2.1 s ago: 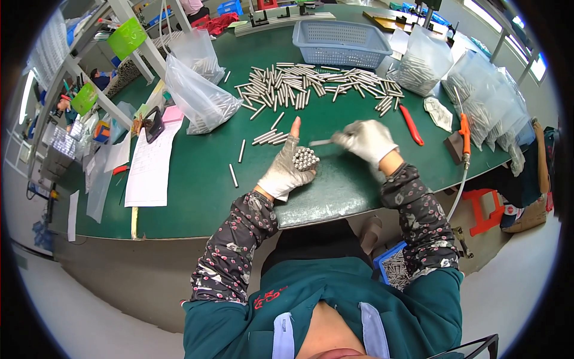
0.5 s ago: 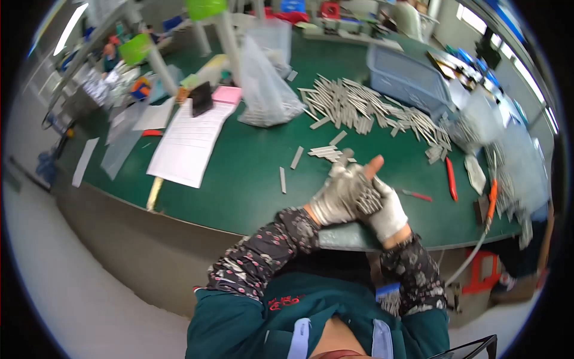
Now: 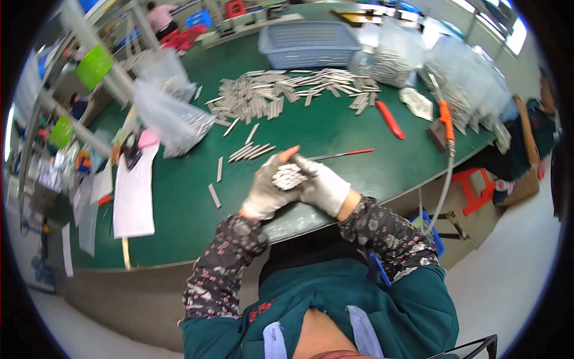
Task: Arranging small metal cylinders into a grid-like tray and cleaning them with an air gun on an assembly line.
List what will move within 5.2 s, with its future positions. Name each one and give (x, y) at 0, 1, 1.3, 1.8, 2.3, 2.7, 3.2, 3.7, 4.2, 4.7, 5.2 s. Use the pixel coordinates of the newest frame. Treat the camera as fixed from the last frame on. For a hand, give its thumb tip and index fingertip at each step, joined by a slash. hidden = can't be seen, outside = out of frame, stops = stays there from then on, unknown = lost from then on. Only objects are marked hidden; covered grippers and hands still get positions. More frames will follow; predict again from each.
bundle of small metal cylinders: (288, 177) (266, 170) (270, 168) (270, 170) (280, 167) (274, 168) (276, 168) (277, 167) stops
brown sanding block: (437, 136) (422, 131) (420, 130) (413, 137) (353, 192) (279, 174) (274, 171) (276, 166) (305, 164) (297, 165) (305, 133)
left hand: (301, 189)/(294, 151) (280, 180)/(273, 163) (283, 180)/(276, 161) (283, 182)/(277, 164) (291, 181)/(285, 160) (289, 179)/(285, 159) (291, 175)/(284, 154) (292, 178)/(285, 154) (288, 178)/(279, 156) (290, 179)/(277, 148) (289, 178)/(271, 136)
right hand: (297, 159)/(280, 164) (421, 141)/(421, 130) (419, 137)/(419, 118) (412, 144)/(400, 116) (356, 208)/(348, 178) (287, 185)/(281, 160) (289, 166)/(283, 148) (289, 161)/(287, 148) (307, 175)/(303, 153) (298, 177)/(294, 154) (295, 157)/(292, 137)

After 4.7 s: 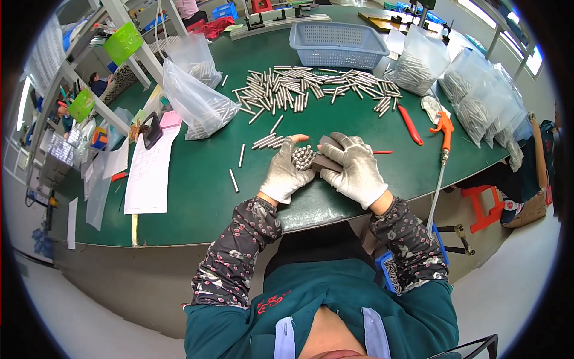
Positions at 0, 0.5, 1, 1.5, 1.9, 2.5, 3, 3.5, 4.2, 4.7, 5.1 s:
brown sanding block: (328, 156) (342, 126) (338, 122) (345, 123) (315, 160) (353, 132) (340, 122) (338, 122) (314, 140) (321, 137) (324, 136)
left hand: (315, 172)/(306, 141) (314, 172)/(301, 128) (314, 175)/(300, 129) (312, 175)/(302, 129) (312, 174)/(303, 129) (312, 174)/(303, 132) (312, 180)/(292, 126) (314, 179)/(290, 126) (319, 181)/(289, 123) (314, 177)/(292, 127) (312, 181)/(293, 128)
right hand: (325, 170)/(324, 147) (324, 150)/(324, 131) (324, 149)/(320, 129) (329, 143)/(327, 127) (324, 160)/(320, 140) (334, 150)/(335, 132) (324, 144)/(321, 129) (321, 146)/(319, 133) (312, 164)/(307, 146) (316, 158)/(315, 146) (321, 157)/(317, 137)

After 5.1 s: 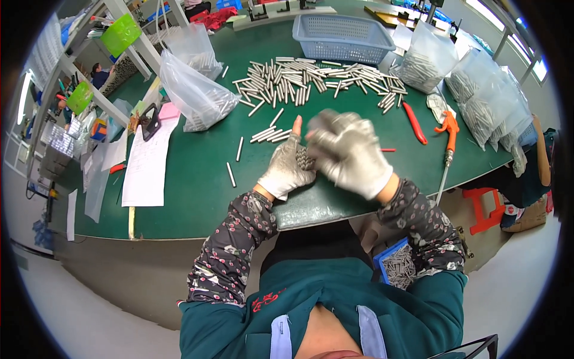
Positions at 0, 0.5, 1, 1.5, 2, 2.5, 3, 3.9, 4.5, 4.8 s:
brown sanding block: (326, 131) (332, 128) (339, 129) (356, 142) (356, 142) (356, 142) (356, 142) (356, 142) (325, 163) (322, 161)
left hand: (312, 176)/(294, 121) (317, 175)/(299, 122) (311, 176)/(298, 119) (323, 182)/(307, 122) (315, 182)/(310, 148) (320, 180)/(312, 141) (317, 176)/(311, 138) (314, 176)/(311, 138) (314, 174)/(311, 143) (312, 169)/(310, 141)
right hand: (322, 152)/(318, 131) (327, 146)/(328, 132) (333, 140)/(334, 128) (322, 175)/(324, 147) (307, 170)/(309, 153) (304, 166)/(311, 151) (316, 166)/(315, 149) (321, 163)/(318, 150) (330, 180)/(325, 141) (333, 169)/(329, 134)

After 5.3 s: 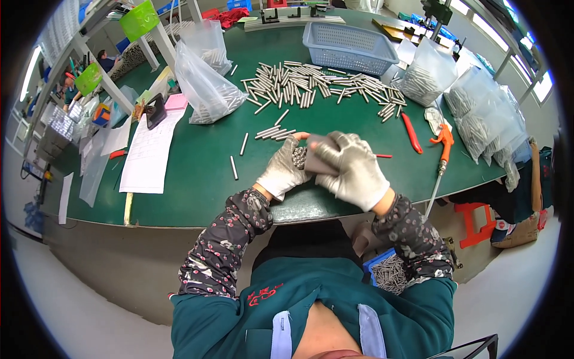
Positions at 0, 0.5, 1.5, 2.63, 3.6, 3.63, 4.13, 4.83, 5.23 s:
bundle of small metal cylinders: (300, 157) (301, 158) (305, 161) (286, 158) (293, 159) (291, 159) (294, 160) (302, 159) (308, 160)
brown sanding block: (323, 155) (310, 159) (339, 145) (304, 157) (345, 157) stops
orange air gun: (446, 137) (446, 137) (446, 137) (446, 137) (446, 137) (446, 137) (451, 140) (416, 225) (425, 245)
left hand: (313, 170)/(309, 135) (312, 175)/(300, 127) (311, 181)/(301, 124) (310, 176)/(293, 121) (309, 178)/(300, 125) (305, 178)/(297, 125) (303, 176)/(294, 125) (310, 177)/(302, 125) (315, 176)/(314, 132)
right hand: (329, 168)/(325, 139) (320, 161)/(318, 135) (337, 158)/(339, 136) (310, 172)/(308, 142) (389, 154)/(399, 136) (405, 147)/(415, 137) (445, 156)/(447, 161) (419, 243)/(395, 235) (424, 273)/(399, 259)

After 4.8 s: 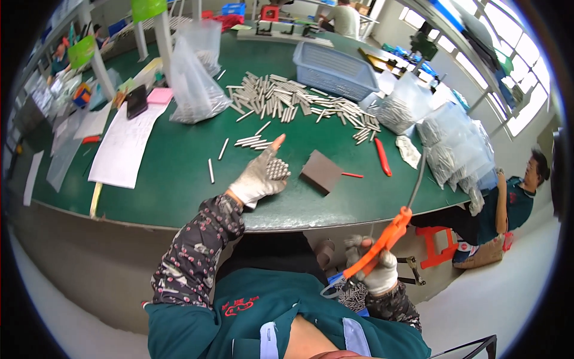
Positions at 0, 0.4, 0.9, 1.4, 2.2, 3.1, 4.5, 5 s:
bundle of small metal cylinders: (277, 170) (283, 171) (286, 171) (293, 174) (282, 178) stops
orange air gun: (387, 237) (394, 255) (372, 180) (375, 178) (353, 180) (354, 174) (367, 186) (370, 185)
left hand: (283, 188)/(281, 137) (289, 188)/(293, 145) (290, 186)/(291, 169) (294, 188)/(295, 171) (289, 193)/(289, 174) stops
right hand: (389, 255)/(365, 247) (395, 281)/(370, 269) (383, 203)/(384, 191) (388, 202)/(391, 191) (372, 200)/(379, 189) (367, 197)/(374, 187) (377, 211)/(383, 201) (379, 211)/(386, 202)

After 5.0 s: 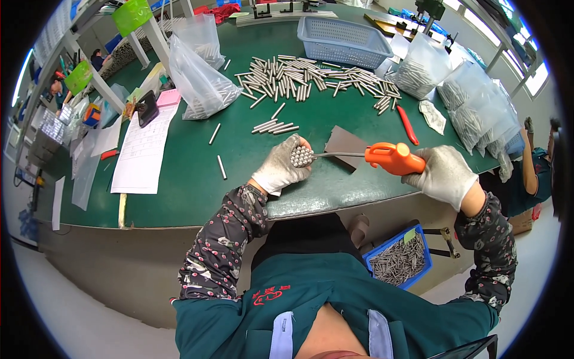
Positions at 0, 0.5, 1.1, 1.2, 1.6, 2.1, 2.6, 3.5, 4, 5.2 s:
bundle of small metal cylinders: (302, 156) (304, 157) (304, 157) (302, 157) (303, 158) (303, 158) (303, 157) (296, 160) (291, 161) (290, 158)
orange air gun: (393, 158) (381, 162) (382, 162) (377, 157) (384, 150) (381, 145) (389, 151) (448, 120) (427, 129) (426, 132)
right hand: (406, 184)/(412, 173) (398, 185)/(401, 170) (400, 184)/(402, 170) (396, 180)/(399, 167) (399, 173)/(405, 162) (396, 169)/(404, 158) (404, 174)/(411, 163) (436, 133)/(438, 142) (425, 139)/(435, 138) (297, 166)/(298, 148)

